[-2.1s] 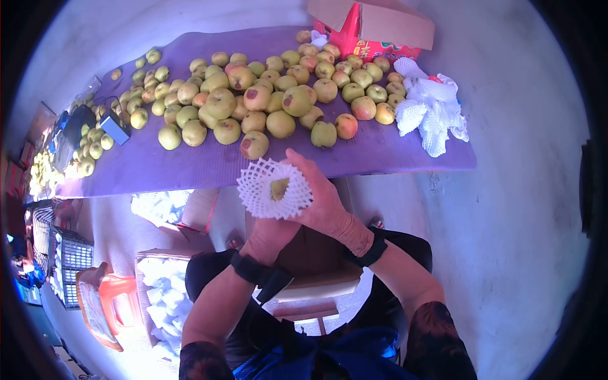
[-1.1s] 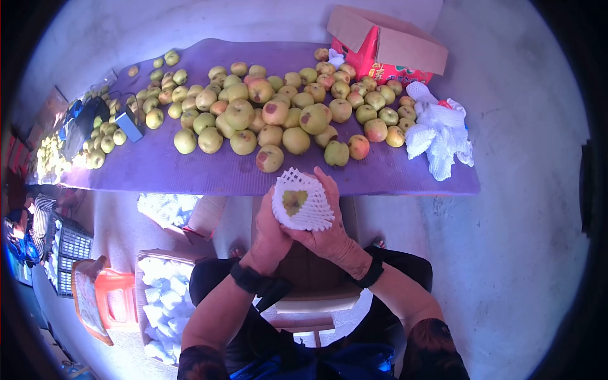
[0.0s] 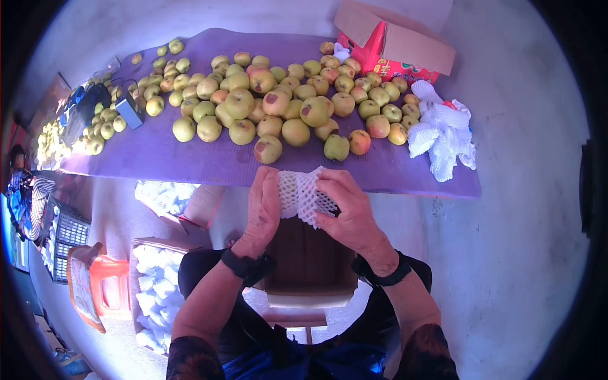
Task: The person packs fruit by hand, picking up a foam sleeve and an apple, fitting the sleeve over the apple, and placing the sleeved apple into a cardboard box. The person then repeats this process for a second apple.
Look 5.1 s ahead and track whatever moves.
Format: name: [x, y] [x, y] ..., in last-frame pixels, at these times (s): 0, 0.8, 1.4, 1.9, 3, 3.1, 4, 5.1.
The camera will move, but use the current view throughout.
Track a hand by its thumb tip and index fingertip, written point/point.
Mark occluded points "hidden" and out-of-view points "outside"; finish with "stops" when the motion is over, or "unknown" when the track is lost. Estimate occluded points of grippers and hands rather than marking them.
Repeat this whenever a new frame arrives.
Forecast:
yellow-green apple: [284, 194] [296, 207] [298, 204] [298, 188] [305, 193] [304, 191] [273, 199] hidden
white foam net sleeve: [302, 196] [293, 207] [290, 202] [296, 192] [303, 193] [303, 191] [273, 203] hidden
left hand: [269, 175]/[278, 177] [290, 199]/[291, 186] [272, 172]/[301, 180] [266, 171]/[298, 172] [260, 172]/[296, 170] [254, 167]/[293, 165] [258, 181]/[270, 171] [231, 185]/[245, 191]
right hand: [314, 215]/[318, 189] [293, 228]/[293, 190] [289, 222]/[294, 182] [290, 214]/[312, 165] [288, 218]/[318, 157] [289, 217]/[317, 154] [267, 205]/[267, 186] unknown

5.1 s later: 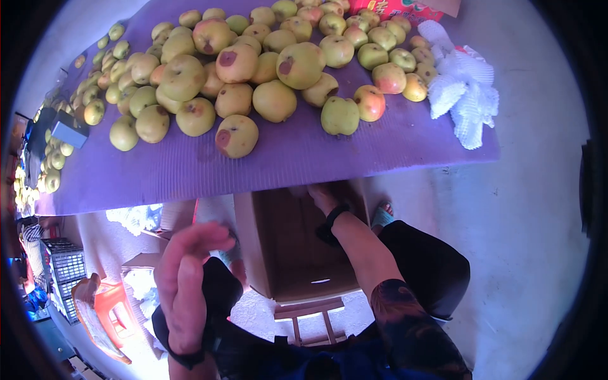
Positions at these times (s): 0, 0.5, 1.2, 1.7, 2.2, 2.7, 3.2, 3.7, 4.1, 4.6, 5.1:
white foam net sleeve: hidden hidden hidden hidden hidden hidden hidden hidden hidden [155, 205] [229, 261]
left hand: [182, 246]/[211, 228] [236, 253]/[239, 228] [284, 240]/[267, 231] [287, 248]/[282, 227] [283, 250]/[279, 224] [300, 251]/[294, 234] [300, 243]/[292, 232] [281, 254]/[271, 239] [250, 252]/[240, 236] [231, 244]/[221, 224] [214, 259]/[211, 238]

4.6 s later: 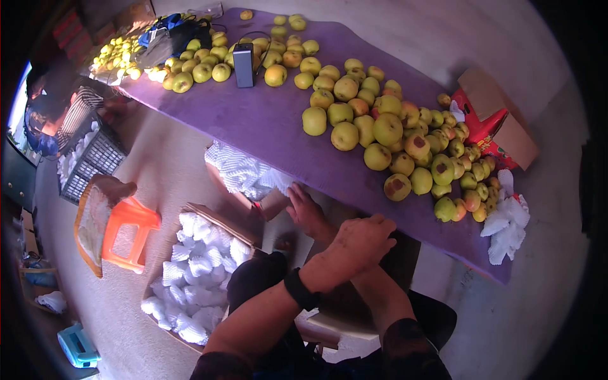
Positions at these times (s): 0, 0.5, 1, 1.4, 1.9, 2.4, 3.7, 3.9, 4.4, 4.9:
white foam net sleeve: [284, 184] [370, 254] [404, 254] [403, 260] [387, 253] [381, 238] [401, 226] [409, 229] [412, 227] [404, 234]
yellow apple with brown spot: [397, 187] [397, 187] [397, 187] [397, 187] [397, 187] [397, 187] [415, 215] [420, 220] [416, 219] [406, 230]
left hand: [389, 243]/[390, 229] [375, 246]/[375, 234] [398, 240]/[402, 235] [412, 255]/[409, 235] [382, 240]/[381, 232] [380, 229]/[371, 224] [399, 215]/[390, 215] [406, 217]/[398, 219] [406, 225]/[404, 226] [420, 225]/[406, 216]
right hand: [287, 209]/[291, 187] [375, 255]/[379, 245] [407, 250]/[410, 241] [409, 248]/[414, 241] [397, 245]/[398, 237] [402, 209]/[421, 187] [420, 234]/[419, 202] [419, 238]/[425, 207] [410, 241]/[427, 206] [400, 250]/[417, 215]

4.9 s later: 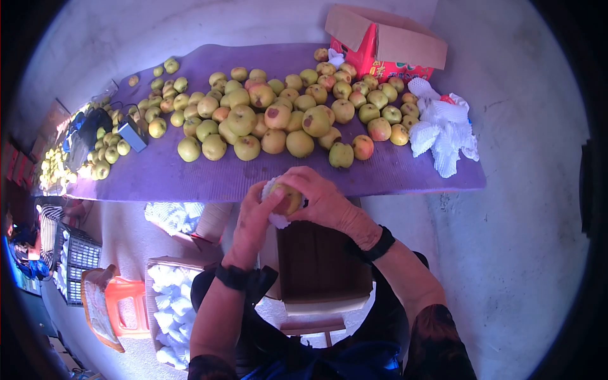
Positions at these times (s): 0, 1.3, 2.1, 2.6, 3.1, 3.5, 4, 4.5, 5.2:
white foam net sleeve: [278, 204] [276, 197] [281, 197] [287, 187] [279, 190] [285, 193] [281, 190] stops
left hand: [278, 189]/[278, 186] [274, 192]/[269, 173] [270, 187]/[275, 180] [268, 186]/[280, 185] [274, 191]/[274, 177] [288, 203]/[279, 173] [260, 187]/[289, 179] [275, 190]/[271, 174] [281, 191]/[272, 177]
right hand: [289, 219]/[281, 181] [302, 195]/[294, 182] [277, 221]/[285, 166] [278, 209]/[296, 161] [279, 219]/[288, 167] [281, 225]/[283, 176] [282, 214]/[281, 183] [291, 201]/[291, 173] [290, 199]/[304, 185]

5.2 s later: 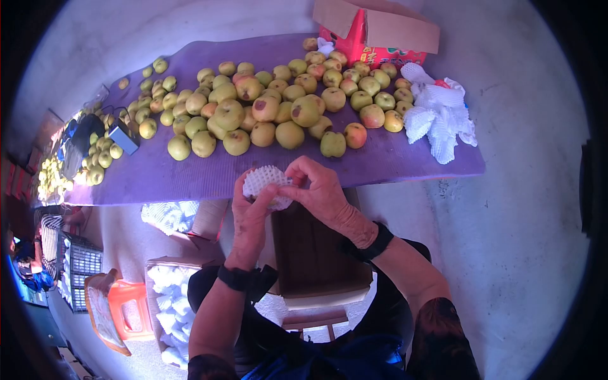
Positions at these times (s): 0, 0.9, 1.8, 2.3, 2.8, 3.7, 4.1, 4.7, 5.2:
white foam net sleeve: [268, 186] [276, 185] [268, 192] [266, 196] [285, 199] [301, 196] [308, 186] stops
yellow apple with brown spot: [267, 188] [271, 188] [267, 192] [264, 191] [282, 195] [302, 190] [310, 179] stops
left hand: [269, 185]/[260, 171] [270, 184]/[268, 172] [260, 191]/[266, 177] [259, 190]/[255, 174] [281, 194]/[271, 175] [284, 212]/[290, 188] [290, 216]/[287, 202] [285, 208]/[286, 197] [285, 205]/[281, 179]
right hand: [279, 193]/[294, 178] [285, 202]/[292, 186] [286, 209]/[275, 202] [288, 227]/[280, 218] [294, 202]/[299, 177] [300, 192]/[294, 179] [320, 167]/[300, 165] [329, 158]/[303, 161] [322, 159]/[297, 163]

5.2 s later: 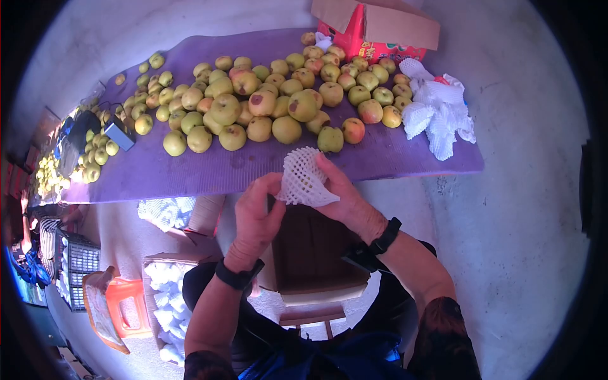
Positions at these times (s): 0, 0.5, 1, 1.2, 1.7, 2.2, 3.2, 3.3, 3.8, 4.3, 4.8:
white foam net sleeve: [307, 179] [304, 201] [295, 211] [289, 208] [293, 199] [284, 175] [291, 168] [291, 166] [292, 171] [276, 172] [290, 187]
yellow apple with brown spot: [307, 170] [300, 180] [289, 198] [285, 195] [287, 192] [274, 182] [281, 178] [279, 176] [278, 177] [267, 178] [277, 186]
left hand: [282, 201]/[278, 175] [263, 195]/[251, 155] [293, 212]/[278, 166] [299, 215]/[278, 169] [305, 214]/[284, 167] [294, 204]/[258, 161] [243, 165]/[283, 153] [244, 165]/[281, 150] [244, 164]/[278, 156] [237, 163]/[262, 153] [259, 168]/[276, 164]
right hand: [320, 154]/[294, 158] [309, 163]/[285, 174] [298, 166]/[264, 184] [304, 164]/[263, 180] unknown

